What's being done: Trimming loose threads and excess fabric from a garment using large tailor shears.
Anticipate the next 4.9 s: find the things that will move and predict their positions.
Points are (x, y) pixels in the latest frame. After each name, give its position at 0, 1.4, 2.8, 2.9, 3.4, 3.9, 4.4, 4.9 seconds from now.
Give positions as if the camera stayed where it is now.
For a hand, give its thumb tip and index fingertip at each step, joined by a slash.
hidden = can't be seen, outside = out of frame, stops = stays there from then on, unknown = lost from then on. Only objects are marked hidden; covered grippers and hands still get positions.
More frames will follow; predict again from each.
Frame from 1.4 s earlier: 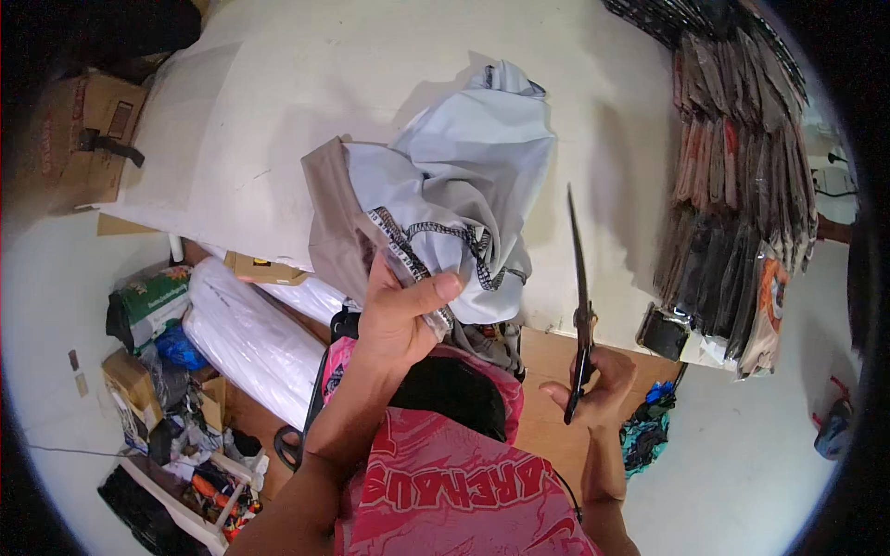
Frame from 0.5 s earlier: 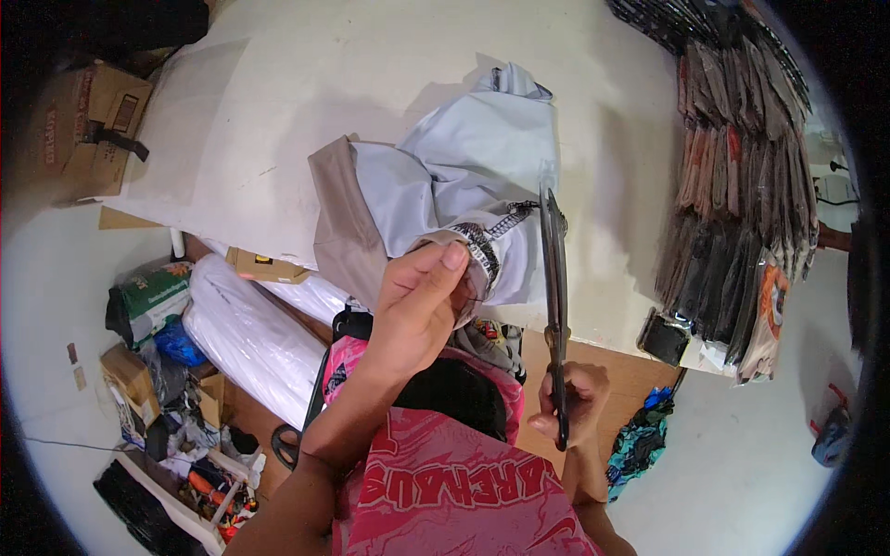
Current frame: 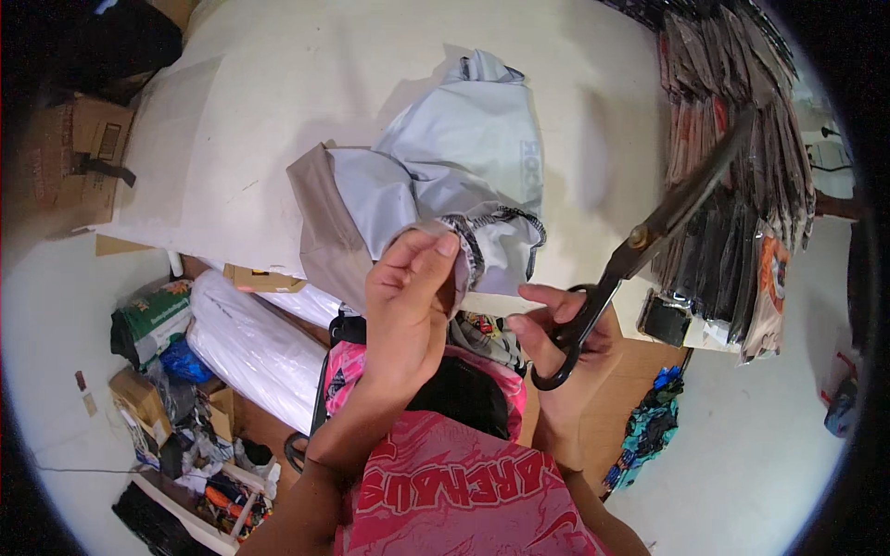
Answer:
light grey shirt with taupe trim: (428, 174) (441, 177) (450, 176) (450, 176) (451, 177) (453, 181) stops
large black-handled tailor shears: (637, 245) (640, 241) (661, 270) (665, 270) (679, 291) (656, 257) (678, 260) (661, 257)
left hand: (445, 244)/(452, 234) (490, 277)/(479, 238) (480, 270)/(465, 228) (479, 266)/(464, 227) (484, 267)/(476, 241) (506, 296)/(497, 275) (500, 289)/(489, 263) (503, 305)/(503, 289)
right hand: (515, 317)/(554, 313) (520, 290)/(555, 297) (534, 298)/(569, 301) (544, 297)/(575, 302) (599, 313)/(620, 316) (531, 297)/(565, 293) (561, 295)/(593, 297) (533, 309)/(571, 304)

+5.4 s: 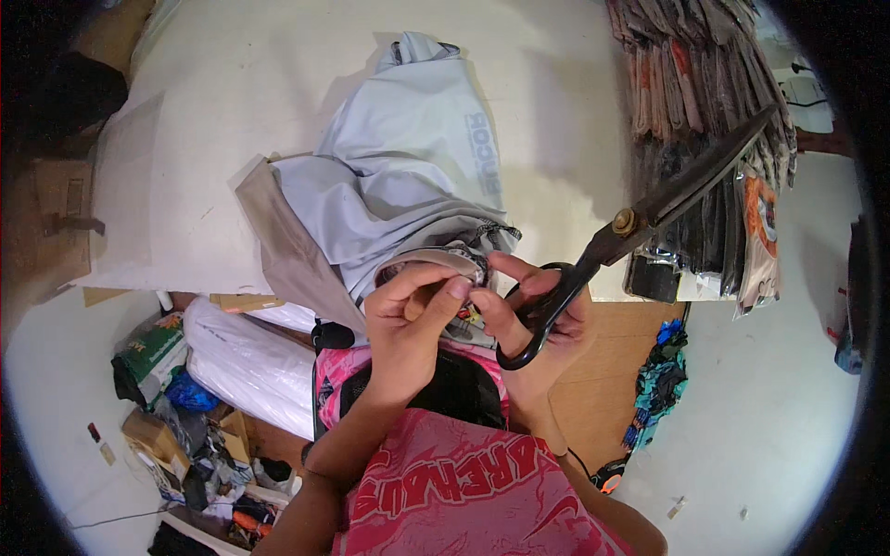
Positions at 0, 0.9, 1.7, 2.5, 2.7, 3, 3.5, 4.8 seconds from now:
light grey shirt with taupe trim: (389, 172) (386, 174) (394, 172) (389, 170) (381, 170) (355, 175) (354, 178) (381, 182)
large black-handled tailor shears: (626, 227) (612, 217) (639, 211) (595, 219) (555, 270) (531, 313) (537, 313) (552, 205)
left hand: (457, 290)/(456, 272) (458, 289)/(454, 272) (452, 283)/(452, 268) (439, 278)/(433, 262) (409, 253)/(399, 240) (388, 247)/(374, 233) (407, 258)/(388, 241) (324, 268)/(321, 246)
right hand: (486, 298)/(524, 290) (482, 292)/(521, 287) (513, 293)/(559, 279) (510, 306)/(542, 305) (505, 362)/(546, 345) (507, 380)/(562, 372) (513, 370)/(570, 363) (510, 279)/(521, 278)

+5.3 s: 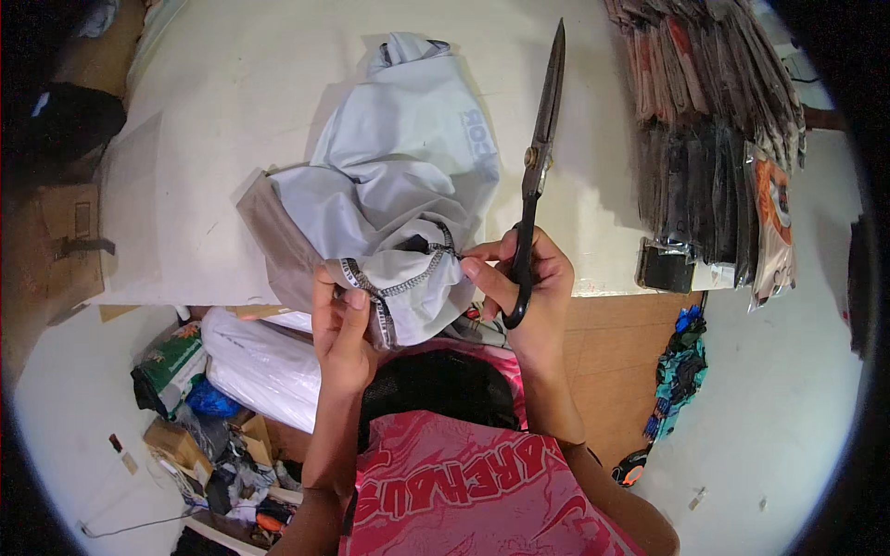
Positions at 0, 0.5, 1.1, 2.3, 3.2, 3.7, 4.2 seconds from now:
large black-handled tailor shears: (535, 163) (559, 171) (558, 170) (601, 202) (591, 193) (606, 193) (644, 204)
left hand: (360, 292)/(351, 262) (424, 273)/(416, 242) (425, 282)/(419, 249) (431, 295)/(420, 273) (465, 279)/(445, 260) (459, 278)/(442, 259) (415, 264)/(393, 231)
right hand: (471, 262)/(501, 257) (494, 267)/(522, 263) (480, 274)/(516, 264) (491, 296)/(533, 297) (487, 284)/(527, 281) (508, 275)/(542, 281) (558, 278)/(586, 284)

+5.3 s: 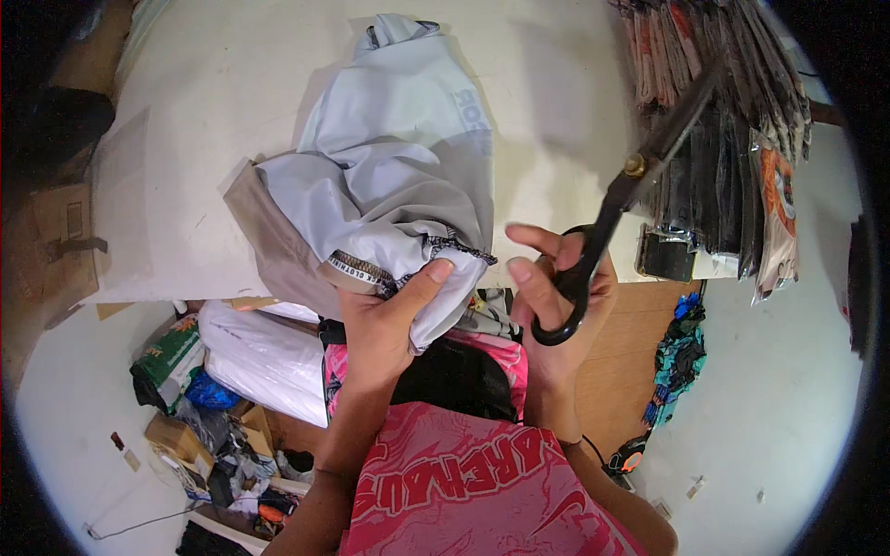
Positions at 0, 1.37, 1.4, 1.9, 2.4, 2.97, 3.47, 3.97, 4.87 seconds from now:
light grey shirt with taupe trim: (375, 170) (372, 176) (371, 176) (370, 176) (373, 175) (368, 181) (278, 180) (219, 111) (315, 134)
large black-handled tailor shears: (634, 171) (535, 172) (530, 170) (574, 159) (562, 160) (585, 162) (626, 162) (562, 162) (567, 173)
left hand: (444, 269)/(415, 234) (356, 242)/(347, 219) (354, 242)/(346, 219) (326, 230)/(330, 217) (365, 247)/(348, 223) (468, 302)/(463, 284) (308, 75)/(311, 72) (84, 187)/(72, 174) (280, 241)/(264, 216)
right hand: (517, 254)/(560, 262) (457, 261)/(487, 247) (455, 260)/(484, 246) (501, 236)/(526, 242) (480, 253)/(511, 247) (500, 262)/(532, 257) (559, 229)/(573, 237) (515, 237)/(527, 245) (526, 244)/(537, 252)

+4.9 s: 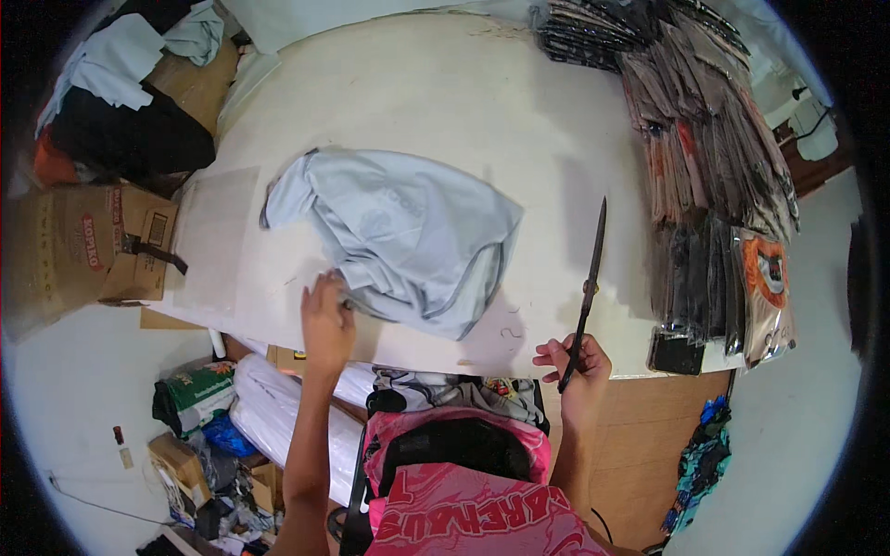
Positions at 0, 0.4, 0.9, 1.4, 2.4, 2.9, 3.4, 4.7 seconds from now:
light grey shirt with taupe trim: (403, 236) (414, 242) (428, 279) (420, 273) (425, 265) (428, 270) (428, 271) (438, 271)
large black-handled tailor shears: (590, 288) (578, 290) (576, 297) (539, 260) (550, 292) (576, 278) (577, 269) (556, 352)
left hand: (360, 314)/(351, 291) (418, 296)/(412, 285) (379, 205)/(373, 184) (424, 236)/(425, 232) (478, 323)/(469, 311) (487, 336)/(480, 324) (482, 341)/(476, 328) (459, 314)/(469, 316)
right hand: (555, 342)/(563, 348) (545, 348)/(552, 352) (544, 351)/(551, 356) (503, 328)/(513, 326) (497, 344)/(514, 344) (516, 326)/(534, 323) (528, 324)/(544, 324) (529, 437)/(543, 417)

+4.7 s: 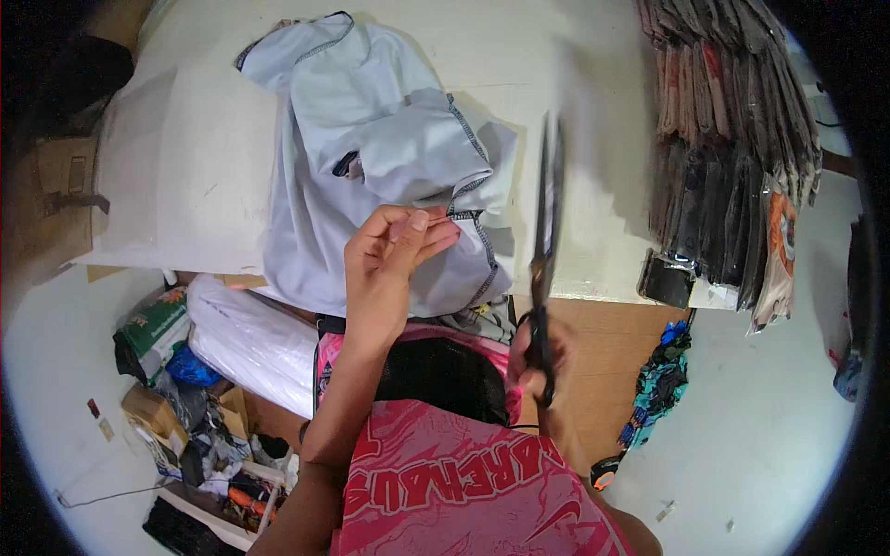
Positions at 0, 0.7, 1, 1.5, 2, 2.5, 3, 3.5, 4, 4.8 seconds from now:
light grey shirt with taupe trim: (382, 160) (369, 170) (370, 171) (374, 177) (374, 177) (389, 172) (389, 170) (387, 174) (395, 172) (396, 175)
large black-handled tailor shears: (541, 267) (487, 321) (493, 321) (497, 315) (615, 261) (574, 192) (557, 185) (560, 183) (584, 188) (588, 196)
left hand: (413, 218)/(428, 219) (409, 215)/(423, 216) (404, 216)/(420, 216) (400, 215)/(418, 214) (493, 276)/(528, 228) (466, 235)/(472, 219) (444, 269)/(448, 262) (442, 276)/(442, 256) (469, 278)/(466, 241) (464, 263)/(461, 250)
right hand: (510, 376)/(523, 346) (498, 425)/(503, 394) (496, 425)/(508, 393) (488, 404)/(507, 394) (580, 335)/(581, 331) (524, 268)/(537, 275) (512, 247)/(522, 261) (488, 258)/(509, 262) (493, 267)/(526, 272) (485, 275)/(521, 279)

